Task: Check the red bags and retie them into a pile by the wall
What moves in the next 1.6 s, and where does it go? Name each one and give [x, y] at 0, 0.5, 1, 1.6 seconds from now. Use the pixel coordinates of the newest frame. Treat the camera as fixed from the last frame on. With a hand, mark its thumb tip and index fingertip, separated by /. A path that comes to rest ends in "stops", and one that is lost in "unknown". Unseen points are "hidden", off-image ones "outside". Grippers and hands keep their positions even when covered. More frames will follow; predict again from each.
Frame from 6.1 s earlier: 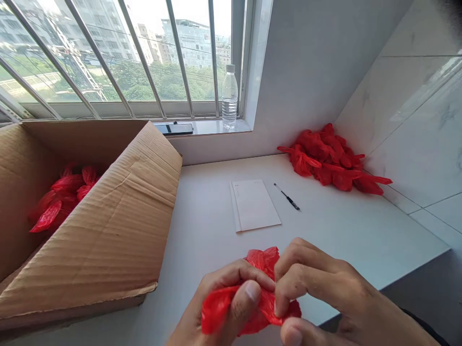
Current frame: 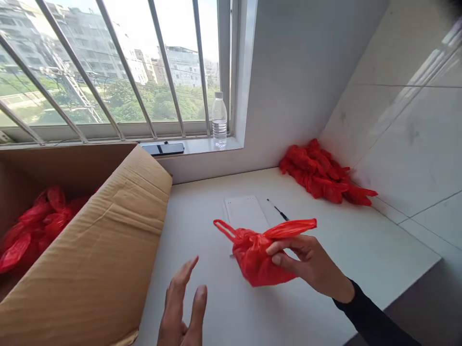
red plastic bag with packets: [261, 258] [249, 319] [247, 322] [247, 318]
left hand: [211, 285]/[203, 257] [242, 311]/[244, 308] [233, 316]/[234, 331] [234, 321]/[235, 296]
right hand: [273, 253]/[267, 249] [264, 301]/[265, 302] [262, 306]/[260, 307] [262, 300]/[261, 303]

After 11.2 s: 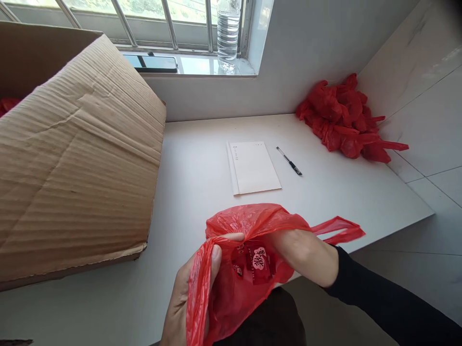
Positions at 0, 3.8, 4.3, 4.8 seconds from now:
red plastic bag with packets: [242, 269] hidden hidden [213, 287]

